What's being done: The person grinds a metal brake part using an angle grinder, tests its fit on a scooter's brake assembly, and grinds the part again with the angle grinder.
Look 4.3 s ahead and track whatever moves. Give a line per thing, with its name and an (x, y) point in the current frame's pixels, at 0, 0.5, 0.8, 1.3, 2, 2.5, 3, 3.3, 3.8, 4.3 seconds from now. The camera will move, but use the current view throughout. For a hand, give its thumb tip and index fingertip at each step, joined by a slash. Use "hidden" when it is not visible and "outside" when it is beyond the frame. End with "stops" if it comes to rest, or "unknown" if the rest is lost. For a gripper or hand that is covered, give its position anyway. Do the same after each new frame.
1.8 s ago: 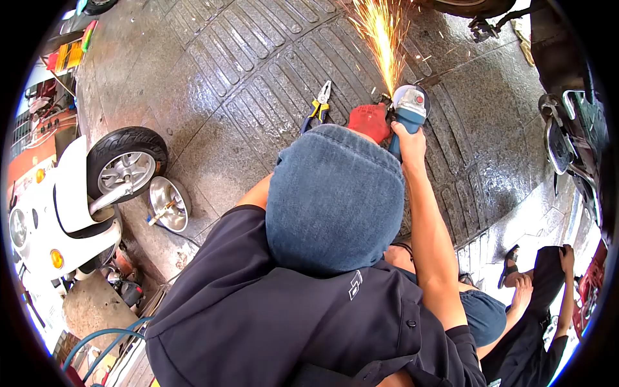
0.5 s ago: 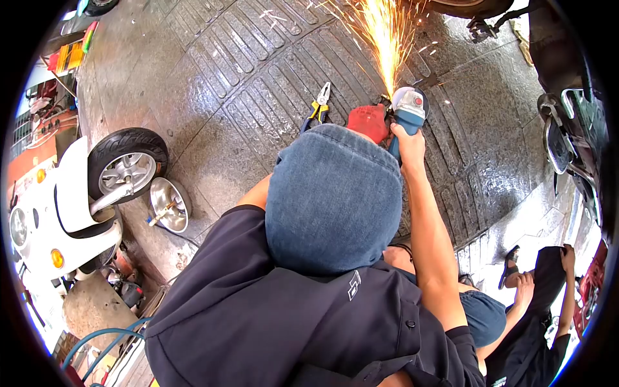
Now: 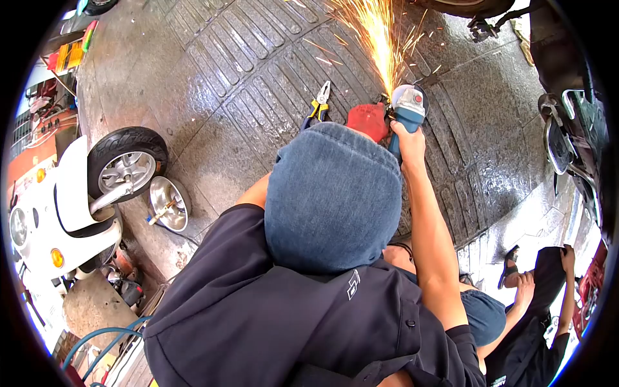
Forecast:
blue angle grinder: (405, 123) (405, 122) (405, 123) (407, 141) stops
left hand: (387, 121)/(378, 108) (388, 122)/(379, 110) (388, 124)/(377, 110) (381, 118)/(375, 100) (376, 114)/(374, 100) (375, 110)/(376, 99) (374, 110)/(377, 96) stops

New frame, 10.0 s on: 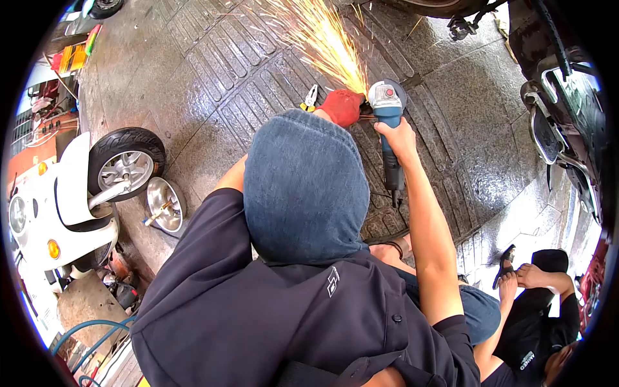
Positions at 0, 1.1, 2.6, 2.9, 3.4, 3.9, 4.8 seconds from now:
blue angle grinder: hidden (410, 134) (440, 126) (389, 97) (298, 59) (301, 57) (359, 23)
dark metal brake part: (366, 109) (364, 99) (361, 95) (361, 95) (361, 95) (361, 95) (507, 101)
left hand: (358, 110)/(361, 99) (355, 105)/(353, 92) (399, 148)/(406, 159) (366, 127)/(367, 121) (292, 91)/(274, 75) (298, 87)/(290, 67) (500, 99)/(497, 100)

